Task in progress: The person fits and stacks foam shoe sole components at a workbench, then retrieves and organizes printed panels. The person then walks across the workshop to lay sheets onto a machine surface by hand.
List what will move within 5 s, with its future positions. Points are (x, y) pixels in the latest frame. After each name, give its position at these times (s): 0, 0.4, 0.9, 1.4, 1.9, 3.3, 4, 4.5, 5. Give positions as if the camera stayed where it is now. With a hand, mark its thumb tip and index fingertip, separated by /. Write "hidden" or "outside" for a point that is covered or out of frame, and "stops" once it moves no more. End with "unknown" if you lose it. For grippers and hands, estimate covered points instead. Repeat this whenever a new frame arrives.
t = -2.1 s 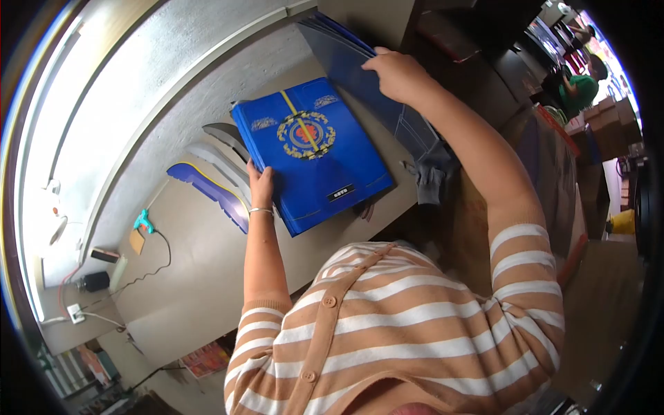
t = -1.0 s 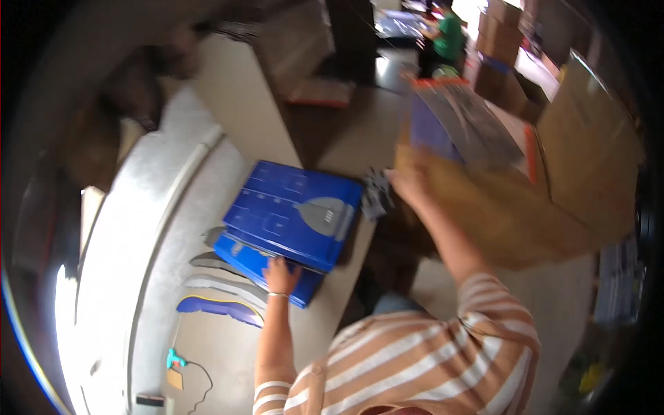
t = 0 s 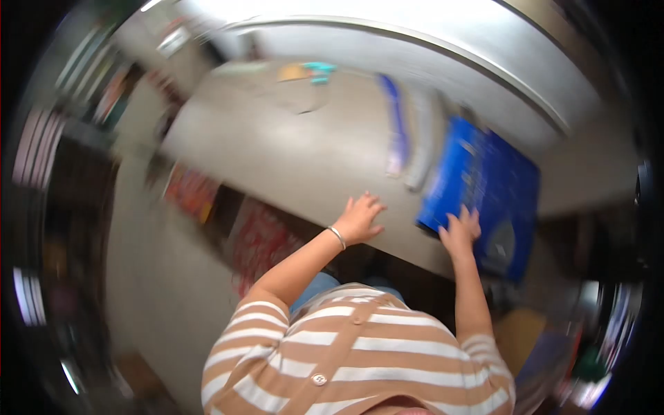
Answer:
left hand: (380, 229)/(382, 207) (143, 323)/(140, 314) (83, 385)/(83, 382) (67, 327)/(67, 321) (88, 242)/(88, 241) (95, 133)/(96, 134) (111, 86)/(112, 87) (116, 83)/(117, 85) (127, 68)/(128, 69)
right hand: (444, 229)/(450, 214) (187, 291)/(176, 273) (60, 317)/(69, 321) (53, 245)/(57, 250) (144, 203)/(147, 197) (119, 123)/(121, 122) (116, 107)/(117, 107) (128, 70)/(131, 70) (137, 56)/(139, 56)

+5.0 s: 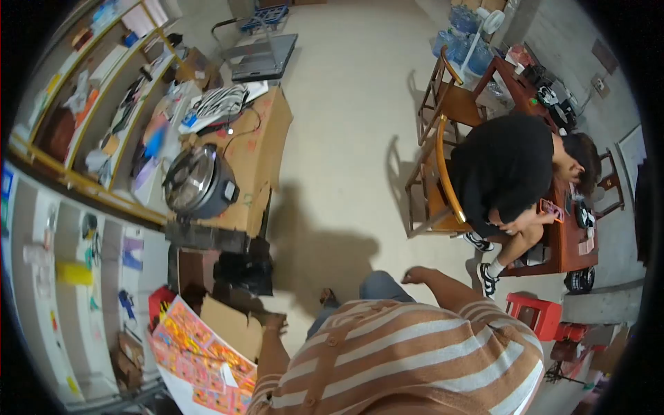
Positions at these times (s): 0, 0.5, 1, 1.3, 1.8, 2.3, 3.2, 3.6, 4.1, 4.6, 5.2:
left hand: (284, 315)/(284, 314) (286, 176)/(287, 182) (306, 72)/(305, 75) (352, 11)/(352, 12) (348, 24)/(347, 25) outside (458, 4)/(457, 4) (470, 16)/(470, 17) (485, 29)/(484, 30) (514, 38)/(513, 39) (528, 44)/(528, 46)
right hand: (400, 284)/(405, 280) (385, 127)/(390, 135) (401, 82)/(403, 89) (399, 74)/(400, 80) (420, 12)/(419, 15) (424, 23)/(422, 27) (470, 20)/(469, 21) (498, 30)/(499, 32) (526, 44)/(528, 44) stops

